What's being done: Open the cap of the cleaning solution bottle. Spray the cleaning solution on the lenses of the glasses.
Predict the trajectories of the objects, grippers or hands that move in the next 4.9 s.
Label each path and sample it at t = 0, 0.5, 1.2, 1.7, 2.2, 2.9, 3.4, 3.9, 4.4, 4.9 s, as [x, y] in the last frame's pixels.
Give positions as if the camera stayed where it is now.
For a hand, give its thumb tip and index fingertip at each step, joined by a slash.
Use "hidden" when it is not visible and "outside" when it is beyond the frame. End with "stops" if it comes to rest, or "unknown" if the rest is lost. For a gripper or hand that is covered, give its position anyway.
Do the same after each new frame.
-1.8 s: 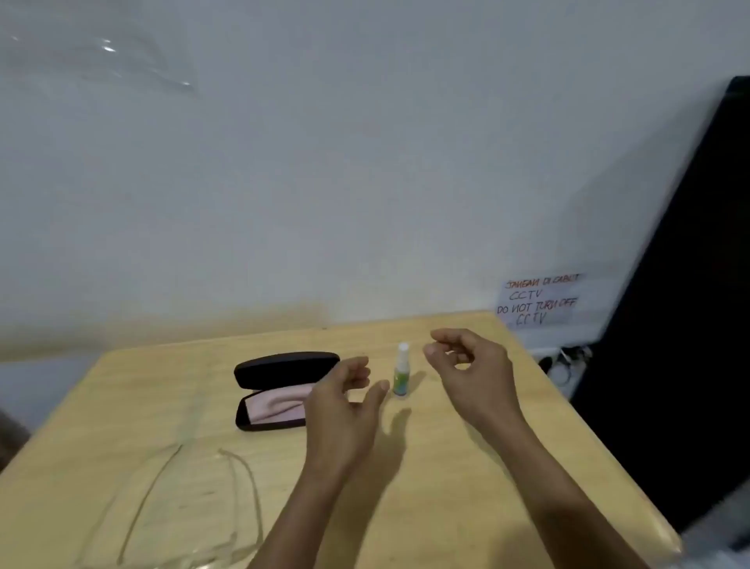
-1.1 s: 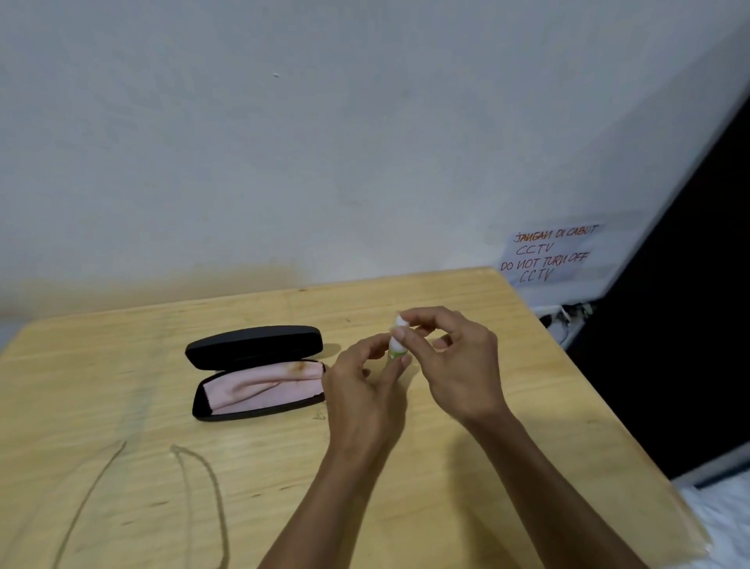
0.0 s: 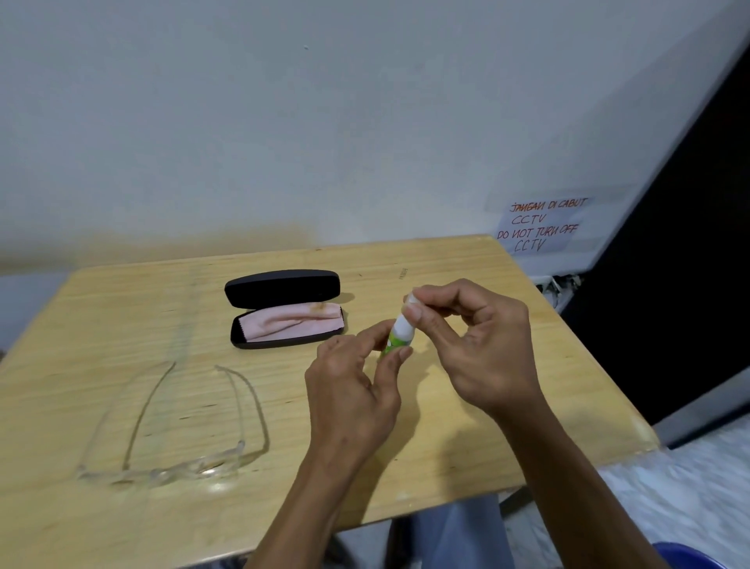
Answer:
small spray bottle with green label: [398, 339] [384, 341] [369, 357] [377, 364] [354, 384] [366, 411] [369, 392] [345, 387] [315, 381] [313, 373]
small clear bottle cap: [412, 304] [455, 268] [442, 352] hidden hidden hidden hidden hidden hidden hidden
clear-framed glasses: [166, 460] [166, 460] [166, 460] [166, 460] [166, 460] [199, 433] [229, 381] [266, 363] [265, 360] [271, 361]
left hand: [403, 346]/[397, 319] [391, 351]/[386, 324] [380, 368]/[368, 345] [388, 374]/[386, 355] [262, 426]/[251, 394] [176, 463]/[175, 467] [194, 374]/[201, 399] [226, 370]/[232, 382] [215, 363]/[218, 384] [225, 362]/[229, 385]
right hand: [410, 309]/[415, 299] [456, 273]/[467, 263] [441, 351]/[444, 344] [385, 355]/[395, 313] [370, 356]/[369, 324] [355, 367]/[341, 346] [361, 341]/[333, 313] [327, 338]/[327, 288] [286, 352]/[276, 295] [285, 341]/[277, 301]

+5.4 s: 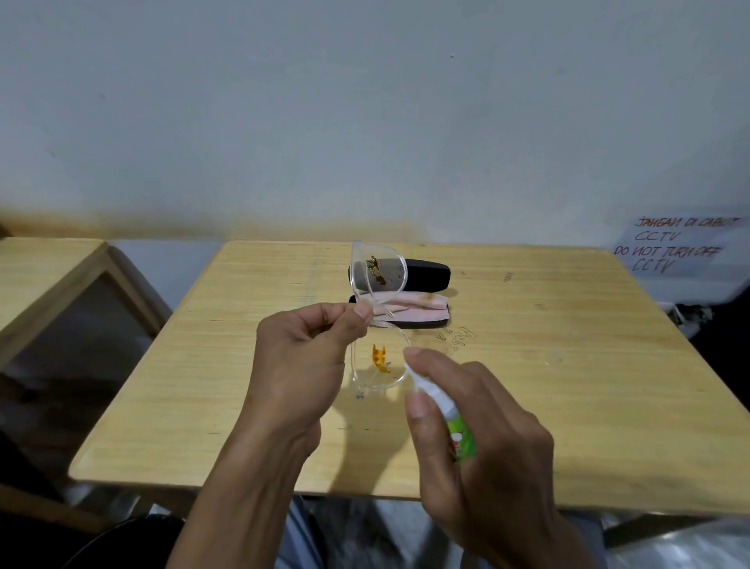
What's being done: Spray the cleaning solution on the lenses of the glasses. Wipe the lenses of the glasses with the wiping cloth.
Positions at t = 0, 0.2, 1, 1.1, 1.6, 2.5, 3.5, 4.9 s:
small spray bottle with green label: [451, 420] [449, 419] [455, 358] [445, 352] [415, 354] [431, 307] [544, 309] [545, 305]
clear-framed glasses: [377, 314] [377, 314] [352, 293] [348, 293] [337, 294] [341, 304] [322, 327] [295, 330]
pink wiping cloth: [403, 307] [403, 307] [403, 307] [403, 307] [403, 307] [403, 307] [403, 307] [386, 304]
left hand: [370, 302]/[365, 325] [370, 298]/[367, 321] [345, 289]/[343, 293] [339, 289]/[338, 292] [326, 293]/[331, 294] [328, 308]/[332, 314] [318, 325]/[318, 329] [282, 328]/[287, 334]
right hand: [420, 386]/[408, 341] [415, 381]/[406, 346] [434, 316]/[408, 306] [419, 310]/[399, 302] [392, 312]/[379, 310] [422, 258]/[407, 244] [547, 293]/[557, 278] [403, 290]/[405, 295]

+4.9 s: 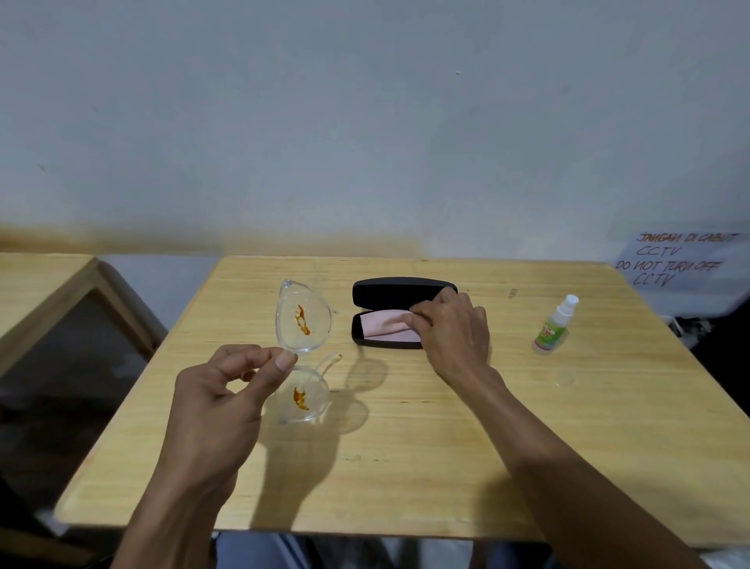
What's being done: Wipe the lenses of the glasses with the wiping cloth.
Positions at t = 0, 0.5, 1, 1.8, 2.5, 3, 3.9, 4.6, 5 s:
clear-framed glasses: [301, 358] [327, 359] [382, 383] [390, 386] [390, 384] [393, 385] [397, 381] [407, 384] [408, 385]
pink wiping cloth: [394, 326] [433, 327] [446, 364] [439, 371] [434, 372] [436, 376] [445, 371] [445, 365] [459, 367]
left hand: [291, 359]/[295, 365] [323, 356]/[323, 364] [374, 370]/[371, 382] [387, 367]/[382, 380] [391, 364]/[377, 378] [393, 363]/[376, 376] [393, 359]/[384, 376] [398, 360]/[389, 375] [399, 367]/[385, 379]
right hand: [410, 309]/[410, 313] [426, 283]/[424, 292] [422, 299]/[415, 308] [425, 319]/[416, 313] [404, 363]/[412, 320] [411, 349]/[410, 327] [417, 355]/[424, 333] [403, 336]/[421, 324] [419, 335]/[430, 322]

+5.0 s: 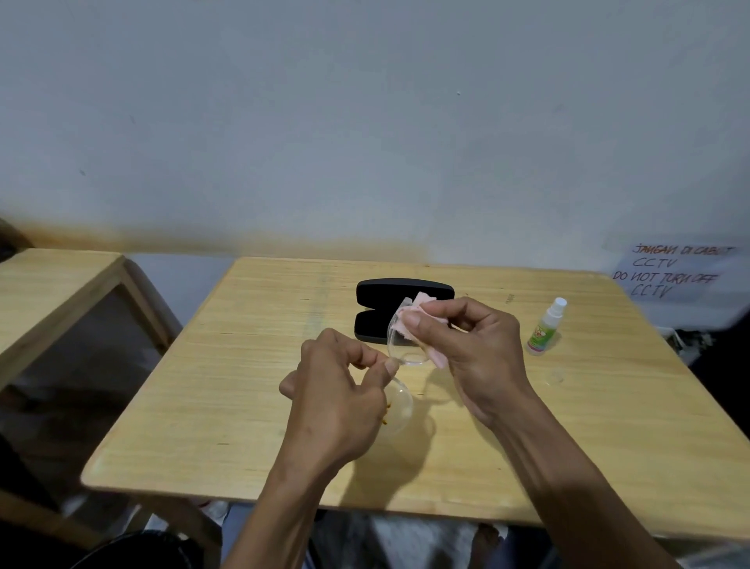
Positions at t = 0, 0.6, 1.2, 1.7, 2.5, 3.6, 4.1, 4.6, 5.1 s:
clear-framed glasses: [400, 368] [391, 361] [396, 362] [395, 361] [401, 352] [384, 333] [379, 331] [372, 325] [371, 321]
pink wiping cloth: [422, 323] [406, 318] [426, 323] [416, 320] [430, 308] [420, 350] [398, 370] [389, 358] [388, 356]
left hand: [391, 352]/[379, 363] [387, 341]/[374, 353] [389, 343]/[382, 359] [389, 341]/[380, 353] [390, 333]/[381, 350] [375, 321]/[374, 337] [374, 323]/[376, 337] [369, 320]/[368, 326] [367, 318]/[367, 324]
right hand: [410, 323]/[421, 313] [392, 329]/[403, 322] [415, 336]/[429, 324] [401, 336]/[418, 325] [408, 316]/[426, 304] [434, 320]/[422, 337] [382, 366]/[382, 353] [393, 354]/[389, 342] [376, 359]/[385, 341]

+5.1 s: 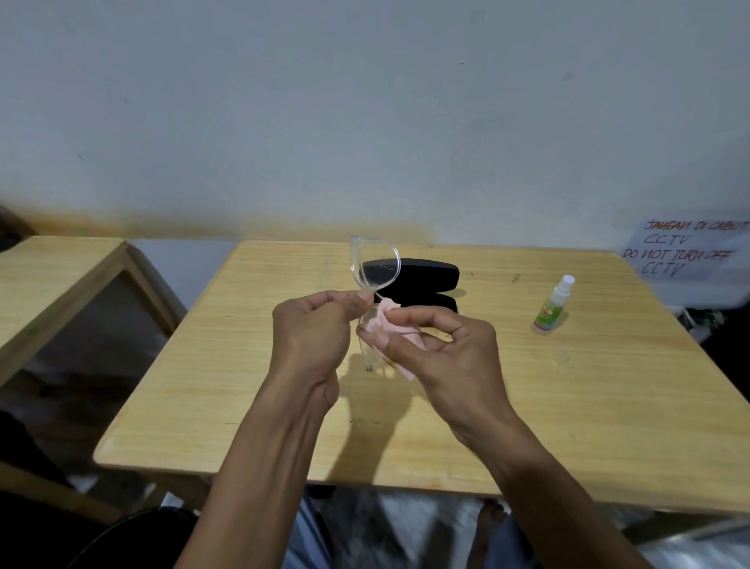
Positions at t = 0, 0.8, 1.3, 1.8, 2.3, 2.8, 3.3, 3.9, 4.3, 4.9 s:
clear-framed glasses: [375, 299] [377, 294] [381, 290] [384, 289] [381, 290] [380, 286] [369, 285] [373, 282] [382, 285] [380, 287]
pink wiping cloth: [393, 334] [397, 325] [399, 325] [408, 316] [409, 317] [402, 325] [398, 332] [406, 324] [404, 335] [402, 345]
left hand: [371, 297]/[370, 302] [372, 292]/[369, 302] [373, 285]/[370, 296] [381, 288]/[376, 298] [378, 289]/[375, 300] [374, 286]/[373, 293] [364, 280]/[356, 289] [367, 278]/[362, 286] [378, 279]/[375, 292] [374, 283]/[371, 294]
right hand: [380, 337]/[389, 319] [378, 329]/[387, 315] [379, 329]/[392, 320] [391, 308]/[410, 299] [396, 303]/[413, 297] [386, 321]/[393, 294] [386, 335]/[391, 325] [381, 332]/[385, 325] [392, 306]/[396, 304] [388, 329]/[395, 323]

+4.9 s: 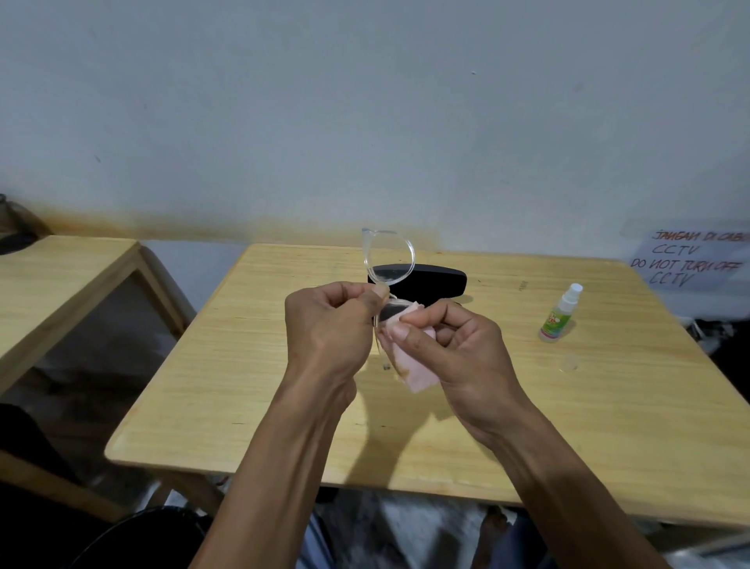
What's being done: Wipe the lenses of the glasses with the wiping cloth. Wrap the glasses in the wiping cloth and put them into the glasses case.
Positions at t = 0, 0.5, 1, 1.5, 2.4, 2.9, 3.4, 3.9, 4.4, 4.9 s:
clear-framed glasses: [390, 292] [384, 289] [384, 291] [385, 295] [319, 375] stops
pink wiping cloth: [411, 350] [418, 347] [412, 347] [419, 329] [487, 368] [478, 374] [454, 385] [451, 397] [432, 393] [467, 383]
left hand: [384, 287]/[381, 298] [378, 282]/[373, 295] [376, 286]/[373, 299] [376, 289]/[375, 303] [308, 381]/[309, 384] [318, 381]/[315, 371] [435, 389]/[423, 364] [419, 369]/[420, 376] [422, 367]/[432, 377] [460, 395]/[434, 377]
right hand: [398, 333]/[405, 327] [405, 335]/[412, 324] [395, 344]/[399, 336] [407, 305]/[416, 302] [480, 339]/[488, 336] [472, 349]/[477, 344] [464, 372]/[462, 349] [474, 399]/[485, 386] [422, 413]/[425, 380] [479, 359]/[462, 386]

